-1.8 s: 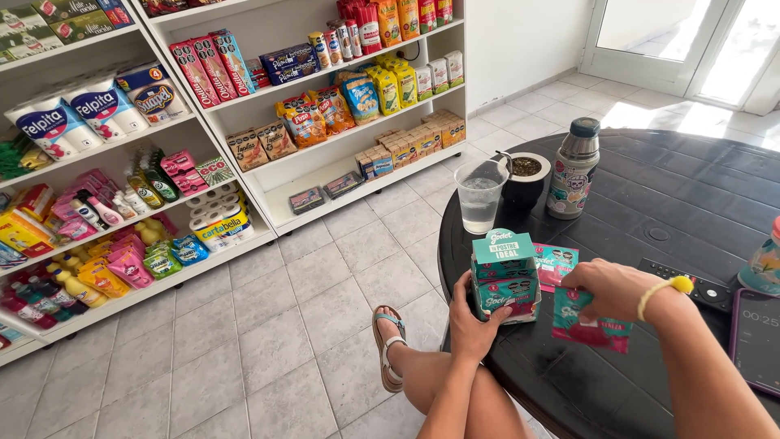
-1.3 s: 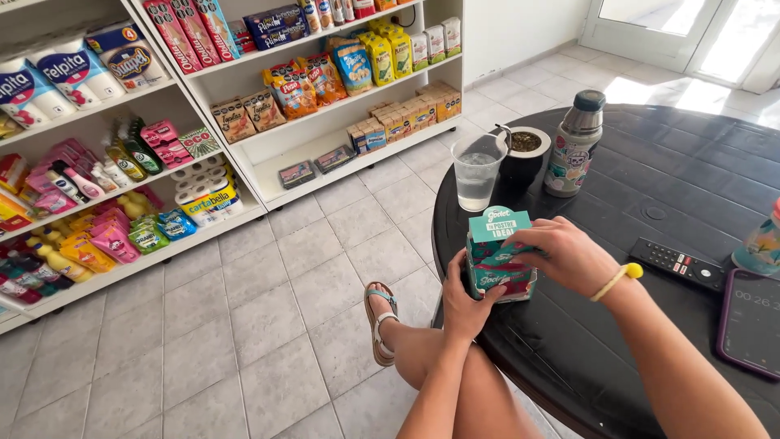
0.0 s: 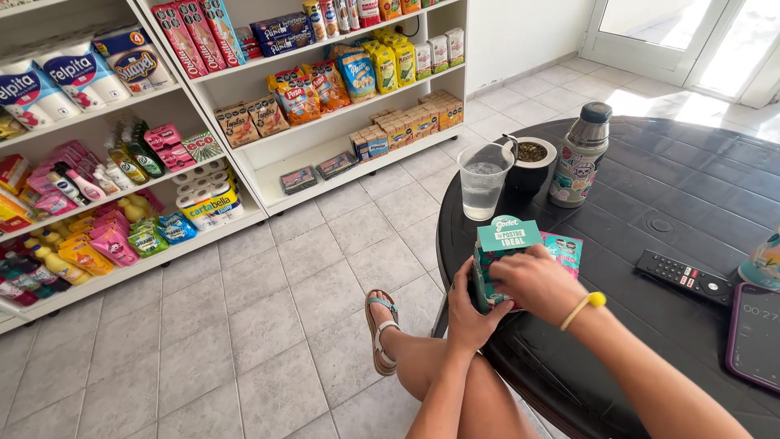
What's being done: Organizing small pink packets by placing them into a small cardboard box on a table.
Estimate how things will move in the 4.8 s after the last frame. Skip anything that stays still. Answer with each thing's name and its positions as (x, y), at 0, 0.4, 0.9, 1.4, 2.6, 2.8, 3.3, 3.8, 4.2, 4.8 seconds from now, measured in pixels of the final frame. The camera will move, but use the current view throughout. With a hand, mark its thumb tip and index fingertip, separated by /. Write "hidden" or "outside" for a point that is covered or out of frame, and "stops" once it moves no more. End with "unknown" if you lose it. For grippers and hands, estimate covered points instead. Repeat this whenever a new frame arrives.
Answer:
pink and teal packet: (561, 255) (561, 255) (562, 265) (565, 253) (514, 277) (513, 279) (513, 285) (513, 285) (512, 288) hidden
left hand: (508, 300)/(469, 256) (513, 298)/(472, 258) (513, 299)/(473, 260) (513, 299)/(474, 260) (517, 299)/(472, 257) (518, 300)/(472, 257) stops
right hand: (501, 289)/(498, 281) (554, 251)/(578, 221) (553, 278)/(567, 243) (567, 255)/(564, 239) (521, 272)/(516, 264) (523, 275)/(524, 266) (527, 291)/(530, 282) (516, 285)/(526, 285) (517, 288)/(522, 285) (516, 273)/(522, 277)

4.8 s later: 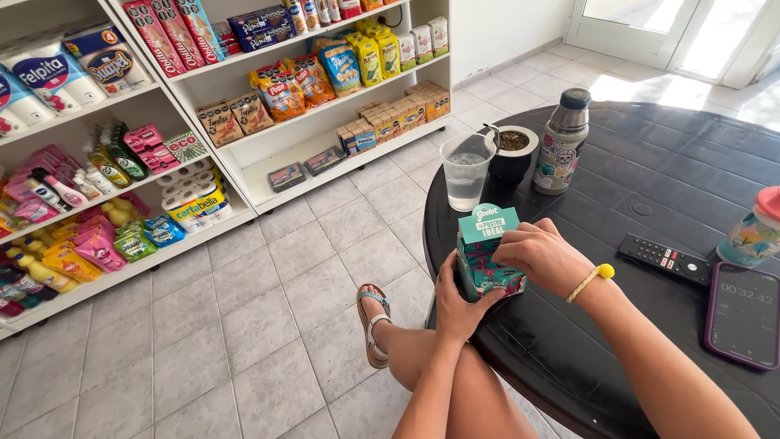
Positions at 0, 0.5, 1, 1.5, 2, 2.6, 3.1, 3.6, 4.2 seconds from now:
left hand: (504, 291)/(453, 248) (505, 290)/(453, 248) (505, 291)/(454, 249) (504, 292)/(455, 253) (506, 293)/(458, 253) (504, 292)/(456, 254) (488, 288)/(456, 250) (491, 288)/(457, 250) (495, 292)/(456, 252)
right hand: (497, 262)/(503, 266) (499, 263)/(507, 263) (499, 256)/(505, 261) (485, 274)/(487, 269) (472, 275)/(480, 276) (472, 274)/(480, 276) (467, 276)/(476, 274) (466, 274)/(477, 275) (472, 277)/(479, 276)

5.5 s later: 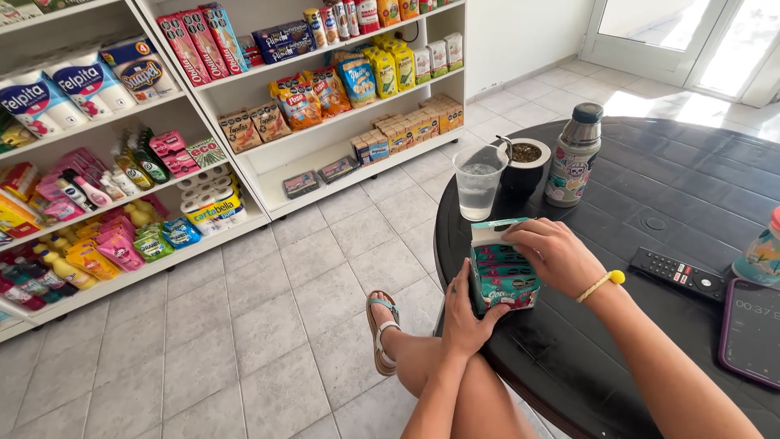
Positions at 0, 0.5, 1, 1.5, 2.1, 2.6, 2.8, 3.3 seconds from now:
teal cardboard display box: (503, 267) (503, 267) (502, 267) (501, 269) (507, 271) (508, 272) (500, 268) (531, 239)
left hand: (509, 305)/(464, 258) (511, 306)/(464, 258) (507, 304)/(465, 260) (506, 303)/(465, 260) (513, 308)/(472, 262) (524, 319)/(472, 260) (516, 309)/(462, 260) (542, 278)/(488, 237)
right hand: (512, 249)/(507, 244) (507, 254)/(504, 260) (503, 268)/(495, 260) (502, 262)/(498, 266) (494, 272)/(482, 268) (492, 300)/(481, 263) (527, 276)/(532, 255) (541, 276)/(530, 239)

